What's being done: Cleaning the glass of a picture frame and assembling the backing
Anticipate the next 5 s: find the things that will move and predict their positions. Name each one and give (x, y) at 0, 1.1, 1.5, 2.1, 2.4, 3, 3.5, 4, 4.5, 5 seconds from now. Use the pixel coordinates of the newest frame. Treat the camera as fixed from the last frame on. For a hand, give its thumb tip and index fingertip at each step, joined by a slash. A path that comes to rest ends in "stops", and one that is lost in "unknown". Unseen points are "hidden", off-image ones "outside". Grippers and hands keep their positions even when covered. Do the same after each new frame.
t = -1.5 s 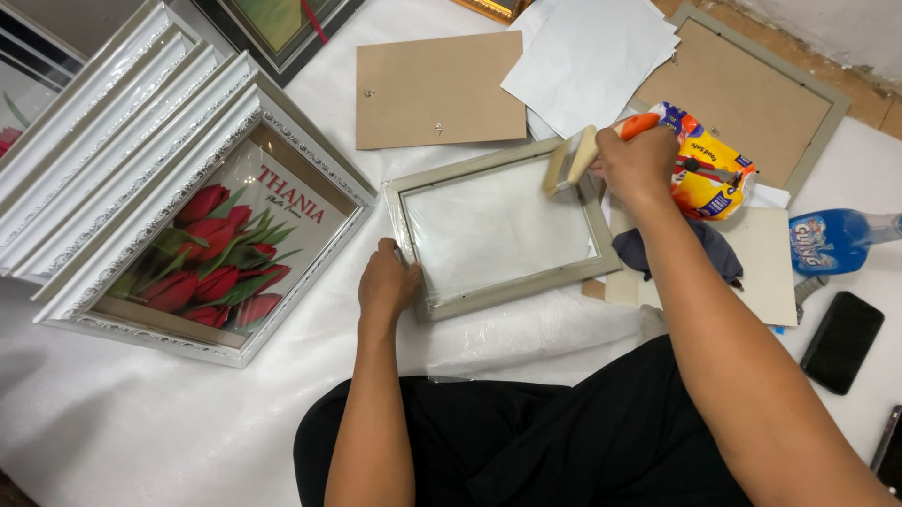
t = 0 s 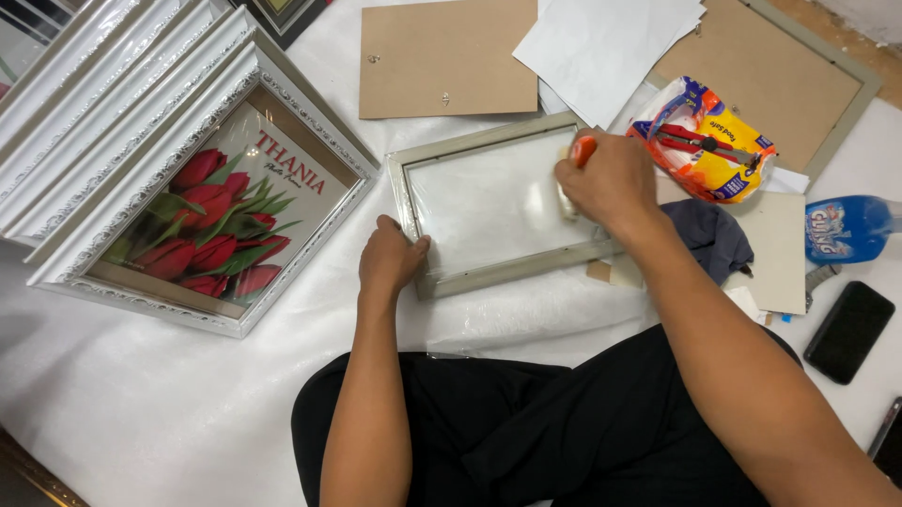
paintbrush with orange-tipped handle: (575, 166) (466, 191) (507, 207) (600, 146) (516, 175) (591, 122) (596, 128) (550, 149) (550, 145) (477, 188)
left hand: (429, 240)/(398, 234) (442, 282)/(395, 251) (443, 281)/(397, 250) (442, 281)/(397, 252) (436, 244)/(394, 244) stops
right hand: (573, 169)/(575, 166) (484, 189)/(483, 172) (516, 194)/(512, 187) (610, 130)/(605, 144) (537, 157)/(533, 155) (605, 111)/(604, 106) (600, 121)/(600, 122) (569, 144)/(559, 130) (554, 164)/(545, 151) (492, 184)/(483, 174)

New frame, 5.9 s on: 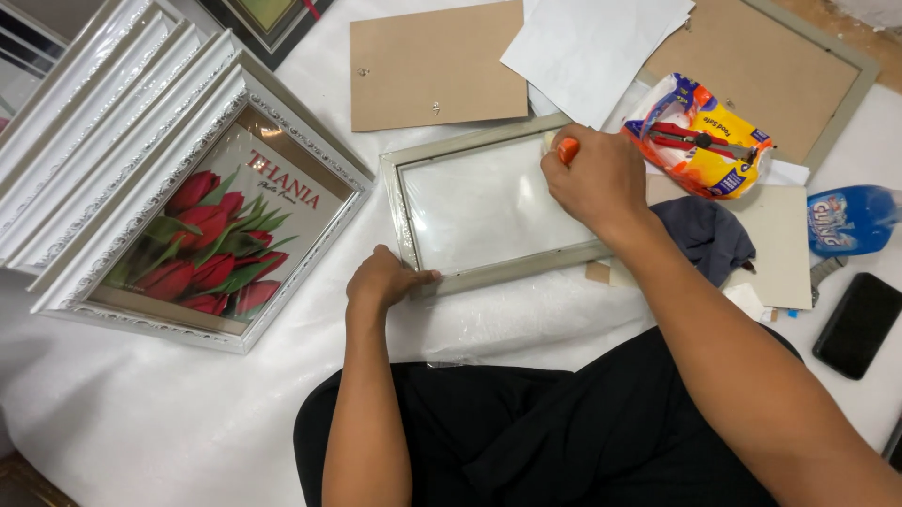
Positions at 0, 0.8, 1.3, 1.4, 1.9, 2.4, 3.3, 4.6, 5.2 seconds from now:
paintbrush with orange-tipped handle: (561, 146) (610, 157) (557, 142) (510, 180) (573, 118) (539, 148) (474, 183) (583, 164) (610, 167)
right hand: (561, 161)/(558, 156) (618, 151)/(617, 149) (580, 139)/(568, 130) (536, 166)/(525, 157) (574, 119)/(577, 114) (555, 140)/(550, 131) (490, 173)/(484, 163) (586, 159)/(589, 163) (634, 162)/(626, 161)

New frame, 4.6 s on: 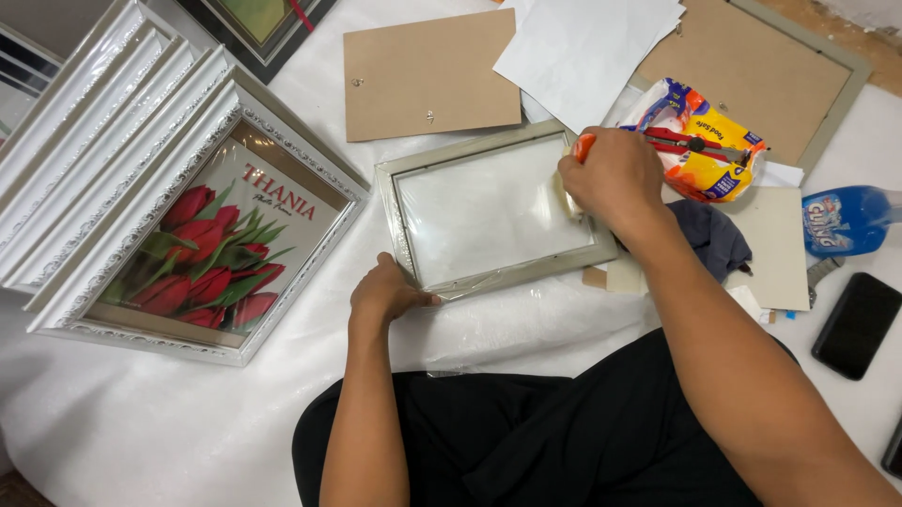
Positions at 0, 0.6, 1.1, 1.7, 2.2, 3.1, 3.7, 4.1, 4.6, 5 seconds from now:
paintbrush with orange-tipped handle: (574, 172) (601, 174) (699, 76) (728, 103) (705, 107) stops
tulip print sheet with cream back: (774, 242) (774, 242) (774, 242) (774, 242) (774, 242) (774, 242) (774, 242) (783, 237) (780, 230) (758, 231)
left hand: (438, 303)/(397, 276) (441, 301)/(398, 275) (449, 273)/(399, 284) (450, 265)/(399, 275) (449, 263)/(399, 274) (412, 254)/(398, 268) stops
right hand: (576, 167)/(580, 171) (624, 170)/(616, 168) (766, 66)/(735, 73) (780, 105)/(751, 112) (717, 118)/(721, 122) (622, 183)/(598, 181) (608, 211)/(641, 193) (615, 215)/(642, 196) (646, 188)/(663, 183) (647, 175)/(662, 173)

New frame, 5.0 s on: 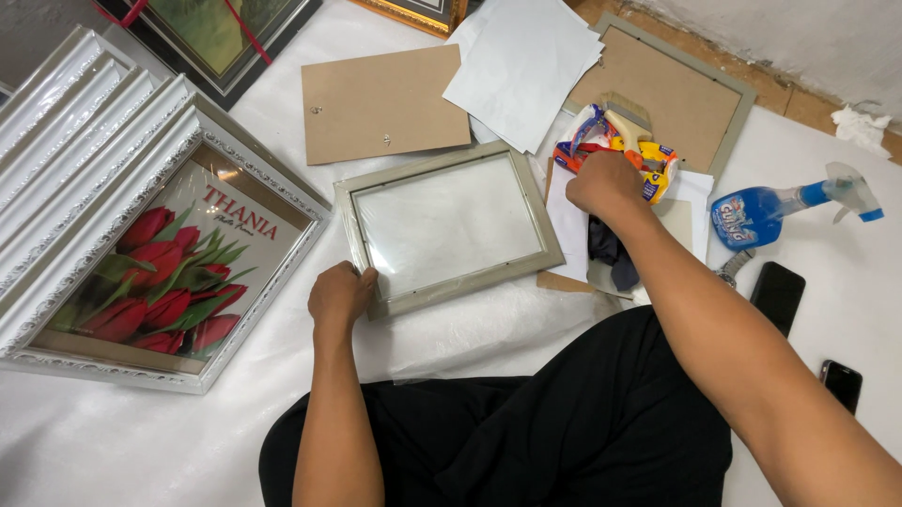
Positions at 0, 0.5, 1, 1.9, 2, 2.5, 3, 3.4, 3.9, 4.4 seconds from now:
grey-green picture frame with glass: (448, 227) (450, 225) (485, 202) (485, 202) (485, 202) (485, 202) (485, 202) (485, 202) (485, 202) (446, 207)
tulip print sheet with cream back: (674, 225) (649, 208) (392, 209) (354, 253) (363, 256) (367, 269) (423, 179) (434, 204) (441, 217) (440, 215)
left hand: (371, 271)/(357, 282) (377, 271)/(362, 290) (344, 221)/(409, 211) (295, 310)/(350, 278) (272, 268)/(337, 235) (264, 226)/(328, 195) (348, 229)/(342, 218) (359, 237)/(347, 224) (362, 252)/(354, 243) (369, 260)/(332, 250)
right hand: (582, 187)/(595, 185) (668, 154)/(676, 166) (341, 317)/(332, 260) (592, 278)/(596, 270) (561, 259)/(563, 251) (467, 207)/(467, 184) (511, 185)/(509, 182) (531, 209)/(529, 198) stops

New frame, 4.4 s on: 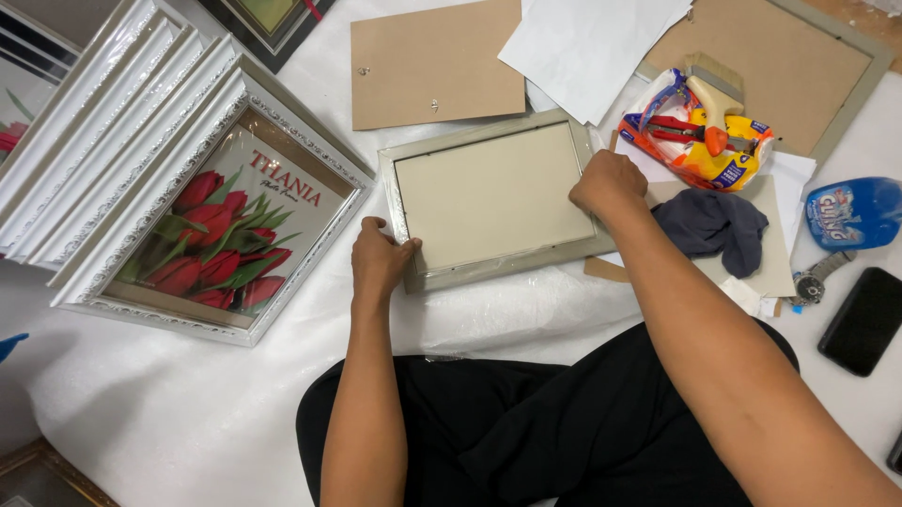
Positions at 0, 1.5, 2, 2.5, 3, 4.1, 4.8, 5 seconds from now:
tulip print sheet with cream back: (493, 197) (492, 199) (492, 199) (493, 199) (492, 200) (511, 181) stops
clear plastic film: (519, 317) (519, 317) (519, 317) (519, 317) (519, 317) (519, 317) (539, 299) (545, 299)
left hand: (416, 241)/(381, 228) (417, 244)/(384, 231) (417, 245)/(384, 232) (418, 246)/(384, 232) (416, 245)/(384, 232) (521, 366)/(501, 366) (506, 326)/(499, 325) (507, 323)/(499, 337)
right hand: (592, 195)/(600, 182) (590, 199)/(603, 175) (588, 198)/(602, 175) (586, 198)/(600, 175) (587, 197)/(600, 176) (531, 170)/(547, 147) stops

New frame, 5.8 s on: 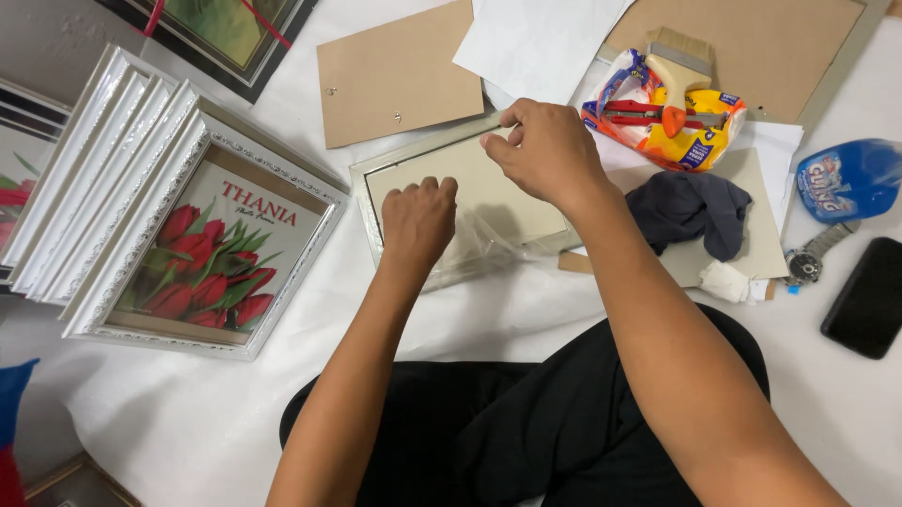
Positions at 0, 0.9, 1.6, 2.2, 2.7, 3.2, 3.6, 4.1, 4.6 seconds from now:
clear plastic film: (476, 242) (459, 197) (435, 195) (438, 198) (430, 201) (432, 193) (484, 160) stops
brown backing board with metal hangers: (399, 75) (399, 75) (399, 75) (399, 75) (399, 75) (399, 75) (403, 80) (397, 81) (302, 14)
left hand: (446, 202)/(441, 200) (531, 244)/(495, 210) (490, 224)/(462, 188) (480, 217)/(454, 180) (471, 217)/(456, 181) (461, 220)/(453, 176) (398, 122)/(397, 147) (388, 109)/(390, 120) (338, 83)/(340, 93)
right hand: (491, 143)/(510, 129) (496, 121)/(507, 117) (468, 203)/(463, 194) (493, 237)/(501, 226) (490, 237)/(500, 209) (489, 235)/(484, 224) (477, 231)/(459, 210) (477, 224)/(461, 209) (479, 192)/(468, 181)

